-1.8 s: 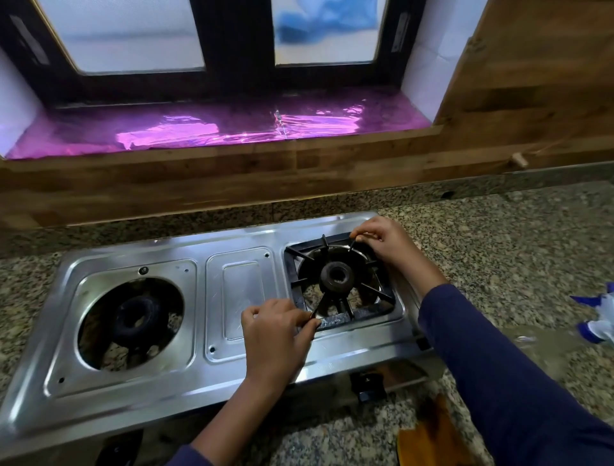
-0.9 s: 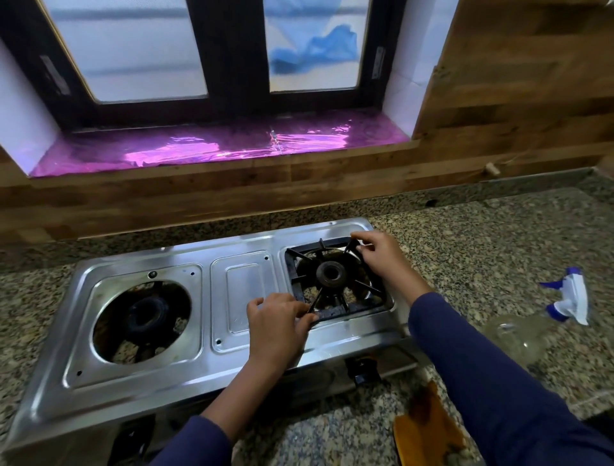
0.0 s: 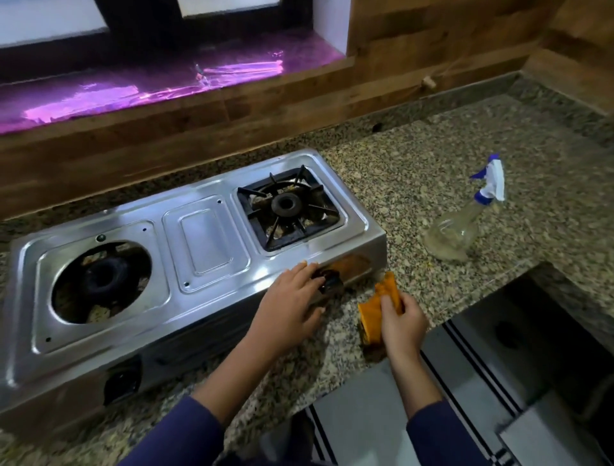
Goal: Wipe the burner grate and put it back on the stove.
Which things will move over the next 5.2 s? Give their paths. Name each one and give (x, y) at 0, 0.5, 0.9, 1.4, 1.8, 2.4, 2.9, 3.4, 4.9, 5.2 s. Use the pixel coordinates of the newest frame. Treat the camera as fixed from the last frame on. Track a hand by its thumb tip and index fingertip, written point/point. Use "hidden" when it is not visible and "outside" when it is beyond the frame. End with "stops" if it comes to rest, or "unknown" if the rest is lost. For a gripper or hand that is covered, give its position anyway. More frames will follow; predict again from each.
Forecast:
orange rag: (378, 309) (123, 344) outside outside outside outside (14, 251) (1, 293) outside outside
left hand: (323, 309)/(323, 276) (68, 360)/(66, 320) outside outside outside outside outside outside outside outside
right hand: (386, 297)/(384, 305) (141, 316)/(118, 322) outside outside outside outside (37, 223)/(33, 210) outside/(20, 253) (4, 195)/(5, 155) outside

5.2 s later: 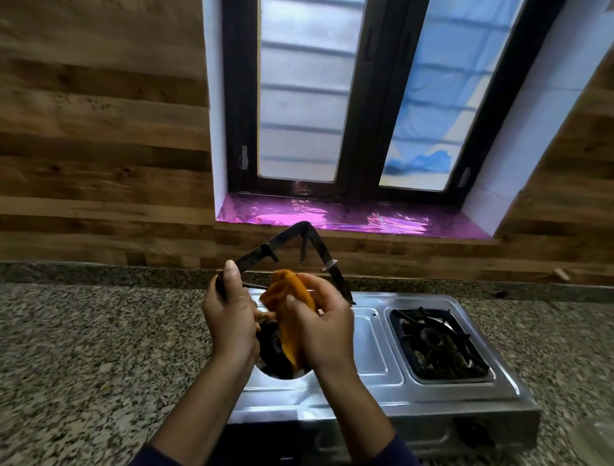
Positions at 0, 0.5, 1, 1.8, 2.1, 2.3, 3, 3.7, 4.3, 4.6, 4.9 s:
black square burner grate: (285, 288) (295, 307) (295, 322) (329, 333) (367, 359) (385, 384) (333, 359) (284, 340) (282, 353) (281, 360) (281, 360)
orange rag: (288, 309) (328, 287) (308, 306) (360, 370) (487, 452) outside outside hidden hidden hidden hidden
left hand: (231, 262)/(246, 286) (262, 259)/(266, 286) (258, 269)/(272, 291) (299, 269)/(310, 288) (332, 292)/(350, 327) (359, 314)/(379, 352) (277, 323)/(301, 336) (242, 356)/(233, 364) (256, 356)/(251, 351) (255, 366)/(252, 364) (256, 367)/(252, 364)
right hand: (292, 297)/(292, 277) (333, 273)/(339, 247) (313, 294)/(309, 270) (361, 355)/(355, 339) (501, 438)/(497, 425) outside/(493, 465) (405, 379)/(408, 357) (321, 305)/(319, 301) (315, 302)/(313, 300) (311, 310)/(310, 308) (311, 311)/(310, 307)

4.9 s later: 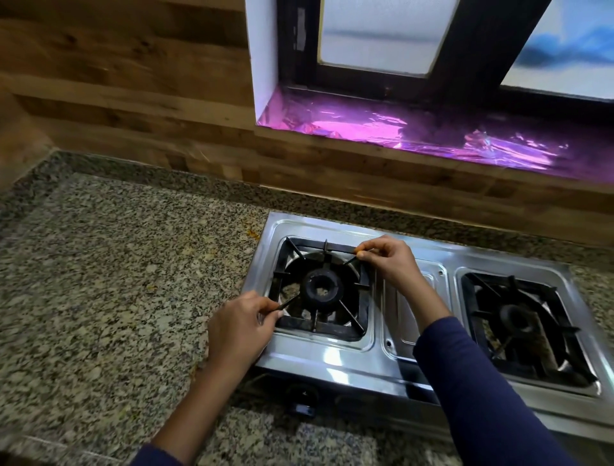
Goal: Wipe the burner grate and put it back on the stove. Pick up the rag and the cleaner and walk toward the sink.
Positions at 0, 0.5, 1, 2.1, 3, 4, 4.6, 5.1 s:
black square burner grate: (320, 289) (322, 283) (325, 283) (302, 272) (302, 272) hidden hidden hidden
left hand: (281, 311)/(277, 308) (283, 312)/(279, 306) (283, 313)/(279, 305) outside outside outside outside outside
right hand: (358, 256)/(357, 252) (368, 254)/(358, 252) (379, 265)/(361, 258) outside outside outside outside unknown

